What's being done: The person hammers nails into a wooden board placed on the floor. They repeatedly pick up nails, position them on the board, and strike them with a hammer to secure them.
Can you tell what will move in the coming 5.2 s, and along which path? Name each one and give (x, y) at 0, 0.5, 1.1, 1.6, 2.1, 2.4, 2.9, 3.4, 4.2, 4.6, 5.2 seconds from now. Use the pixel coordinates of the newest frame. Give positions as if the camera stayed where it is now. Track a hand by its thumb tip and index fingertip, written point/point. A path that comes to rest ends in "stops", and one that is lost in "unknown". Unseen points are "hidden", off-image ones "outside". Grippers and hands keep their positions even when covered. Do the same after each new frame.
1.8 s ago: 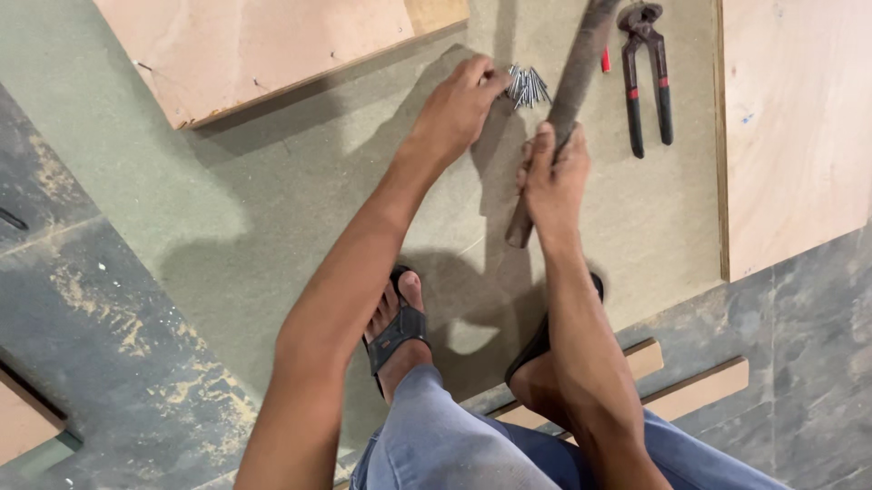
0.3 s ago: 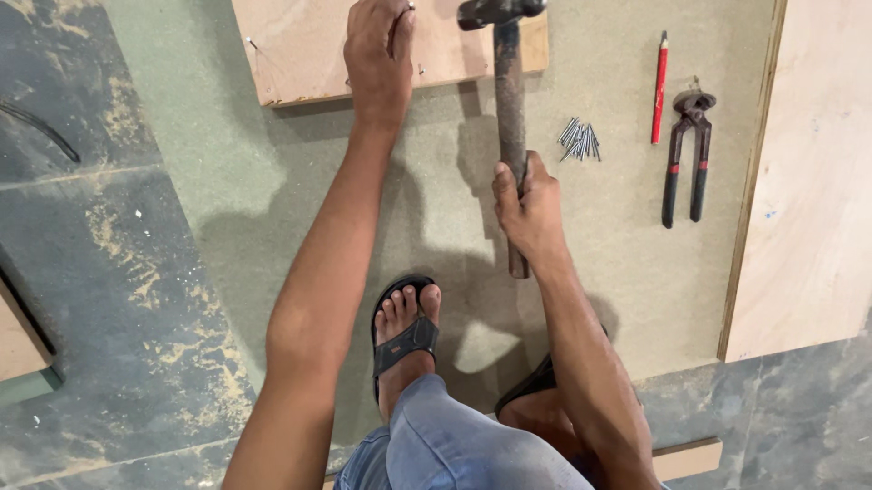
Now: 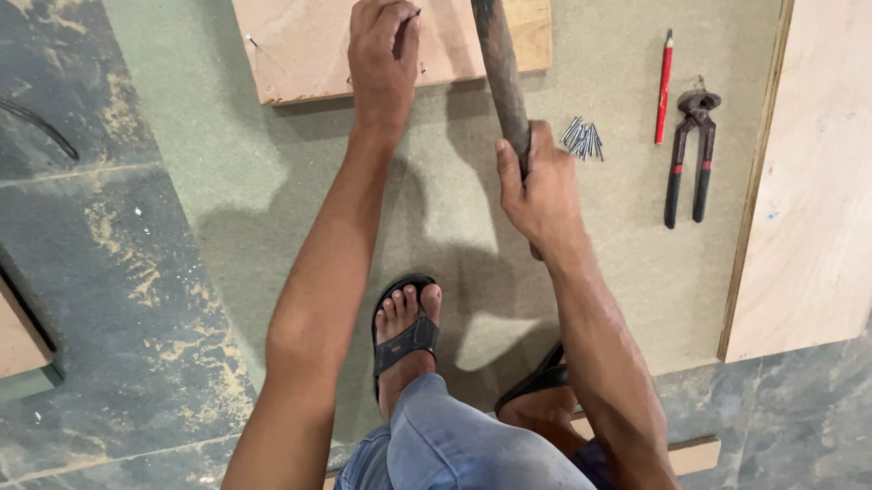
ball-peen hammer: (505, 84) (563, 52) (469, 87) (659, 134) (664, 150) (601, 113) (476, 91) (464, 92) (419, 74) (406, 81) (456, 67)
steel nail: hidden hidden hidden hidden (554, 149) (483, 107) (327, 12) hidden hidden hidden hidden
left hand: (415, 19)/(410, 14) (404, 29)/(409, 10) (382, 49)/outside (551, 126)/(565, 108) (544, 146)/(552, 137) (468, 136)/(484, 119) (322, 14)/(318, 3) (327, 16)/(323, 20) (325, 17)/(315, 14) (323, 18)/(313, 12) (323, 25)/(315, 22)
right hand: (503, 147)/(517, 144) (524, 139)/(537, 133) (473, 147)/(495, 143) (630, 149)/(627, 165) (634, 166)/(628, 181) (573, 153)/(574, 162) (461, 137)/(471, 150) (452, 141)/(462, 155) (415, 118)/(433, 115) (419, 129)/(439, 125) (433, 136)/(449, 130)

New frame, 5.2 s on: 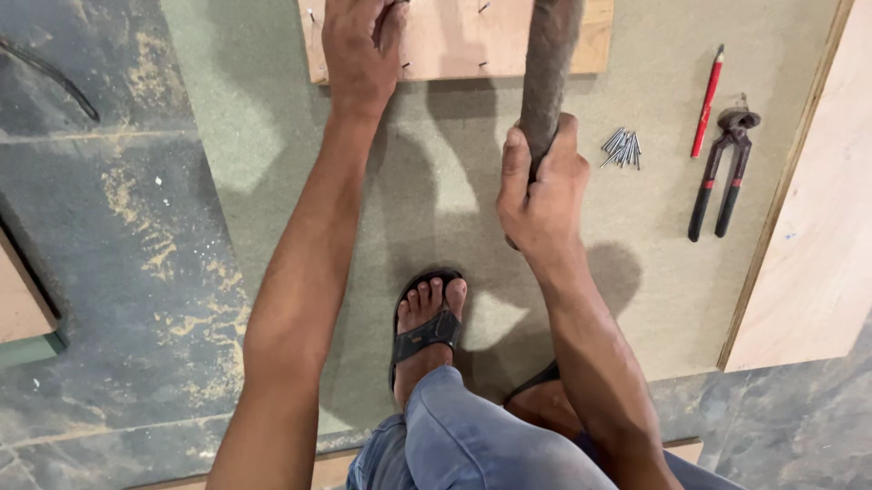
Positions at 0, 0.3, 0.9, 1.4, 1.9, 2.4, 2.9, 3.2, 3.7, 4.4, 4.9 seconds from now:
ball-peen hammer: (548, 68) (514, 74) (563, 106) (668, 112) (609, 105) (670, 85) (704, 129) (731, 108) (643, 99) (739, 117) (611, 96)
left hand: (402, 3)/outside (400, 5)/outside (426, 30)/(431, 2) (499, 150)/(525, 97) (488, 149)/(526, 93) (495, 143)/(532, 87) (490, 137)/(531, 81) stops
right hand: (511, 137)/(525, 131) (501, 133)/(518, 129) (553, 153)/(569, 153) (622, 181)/(643, 174) (600, 164)/(624, 160) (631, 172)/(654, 160) (625, 172)/(645, 162) (639, 171)/(655, 163) (613, 161)/(633, 151) (646, 174)/(663, 166) (589, 144)/(607, 138)

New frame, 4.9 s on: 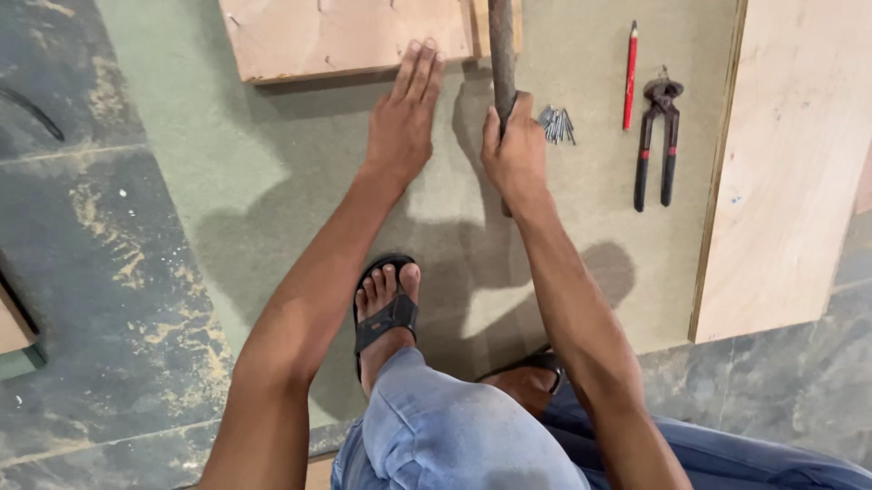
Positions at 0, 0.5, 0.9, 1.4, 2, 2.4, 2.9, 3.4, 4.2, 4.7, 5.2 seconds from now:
ball-peen hammer: (503, 68) (437, 80) (442, 81) (490, 54) (452, 50) (452, 75) (412, 85) (335, 66) (387, 43) (308, 88) (306, 88)
left hand: (408, 117)/(436, 64) (363, 138)/(373, 88) (364, 130)/(373, 93) (365, 132)/(374, 94) (361, 135)/(371, 98) (361, 138)/(373, 98) (304, 152)/(300, 104) (311, 156)/(304, 105) (310, 153)/(304, 107) (311, 145)/(308, 106) (304, 147)/(304, 108)
right hand: (492, 115)/(509, 108) (460, 129)/(479, 110) (454, 135)/(472, 117) (467, 122)/(482, 106) (453, 120)/(474, 99) (454, 127)/(474, 111) (417, 138)/(433, 125) (353, 133)/(370, 121) (339, 138)/(356, 140) (337, 141)/(349, 122) (330, 137)/(343, 120)

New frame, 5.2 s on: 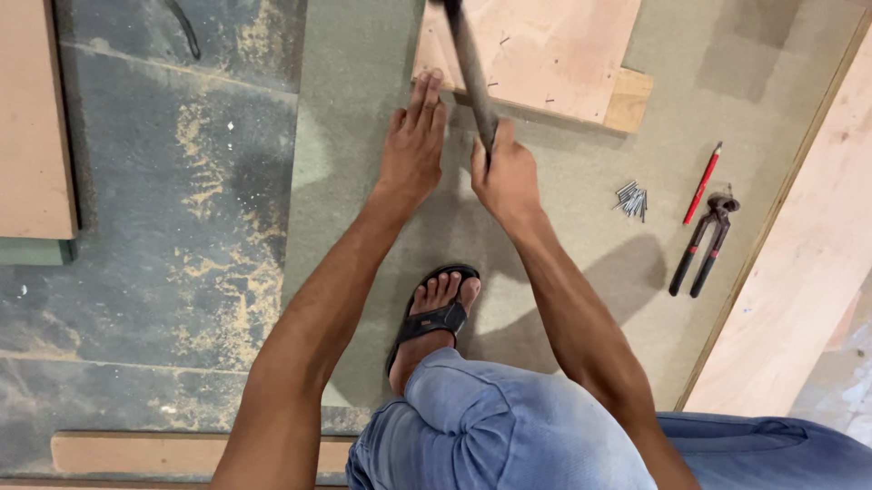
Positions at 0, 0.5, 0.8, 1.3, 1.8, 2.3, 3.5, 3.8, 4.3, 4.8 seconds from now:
ball-peen hammer: (476, 88) (486, 80) (509, 87) (469, 92) (472, 88) (479, 92) (708, 103) (600, 75) (665, 101) (536, 104)
left hand: (419, 135)/(436, 100) (425, 124)/(436, 91) (421, 122)/(438, 88) (419, 122)/(398, 82) (430, 72)/(418, 34) (443, 52)/(433, 15) (436, 120)/(461, 67) (432, 124)/(466, 68) stops
right hand: (477, 138)/(495, 127) (470, 123)/(487, 119) (480, 136)/(499, 126) (460, 144)/(469, 141) (461, 148)/(468, 145) (473, 145)/(486, 137) (595, 171)/(605, 159) (570, 160)/(577, 157) (579, 161)/(586, 157) (547, 162)/(570, 148)

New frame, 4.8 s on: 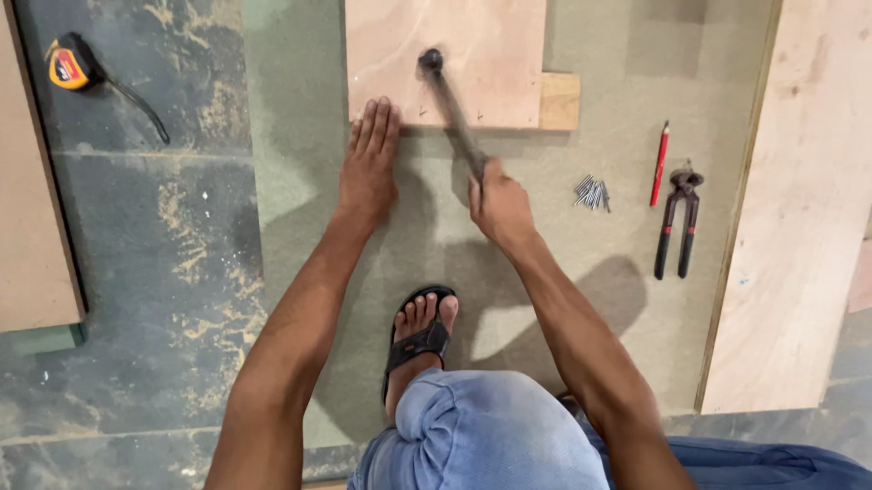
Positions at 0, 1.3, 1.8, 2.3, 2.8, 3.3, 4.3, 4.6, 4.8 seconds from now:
ball-peen hammer: (456, 125) (494, 144) (569, 151) (601, 168) (511, 177) (507, 166) (601, 174) (575, 169) (546, 163)
left hand: (375, 166)/(395, 112) (375, 162)/(395, 107) (374, 163)/(397, 107) (385, 178)/(405, 126) (412, 214)/(406, 176) (410, 213)/(404, 174) (516, 124)/(511, 77) (485, 120)/(517, 91) (458, 160)/(481, 131)
right hand: (479, 175)/(498, 159) (493, 189)/(505, 183) (545, 211)/(554, 210) (551, 219)/(563, 213) (519, 217)/(540, 206) (507, 213)/(525, 204) (576, 212)/(579, 213) (554, 211)/(559, 209) (529, 210)/(537, 205)

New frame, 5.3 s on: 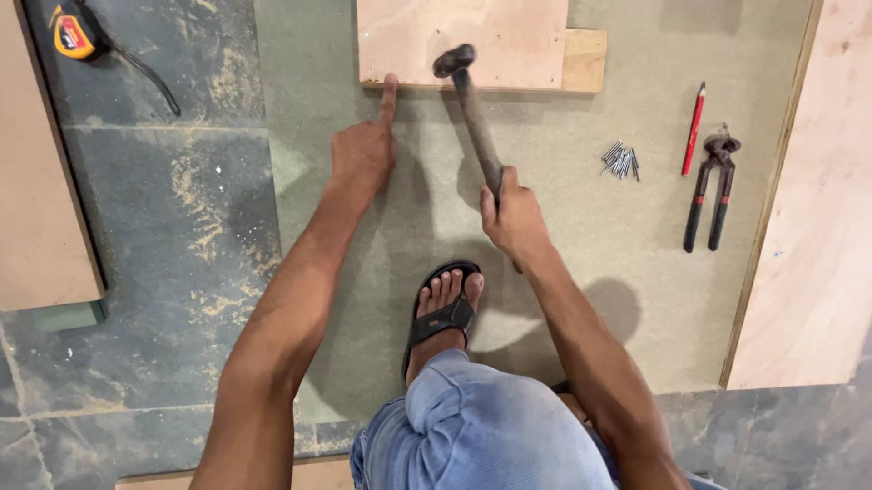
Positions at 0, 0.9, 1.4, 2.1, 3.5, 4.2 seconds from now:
ball-peen hammer: (478, 136) (469, 124) (538, 106) (490, 106) (484, 214) (484, 214)
left hand: (384, 137)/(388, 76) (379, 127)/(390, 67) (382, 128)/(386, 71) (377, 130)/(385, 68) (509, 89)/(501, 36) (459, 83)/(436, 13)
right hand: (492, 180)/(509, 169) (484, 177)/(500, 168) (505, 165)/(521, 153) (483, 163)/(500, 149) (537, 127)/(544, 128) (542, 123)/(546, 122)

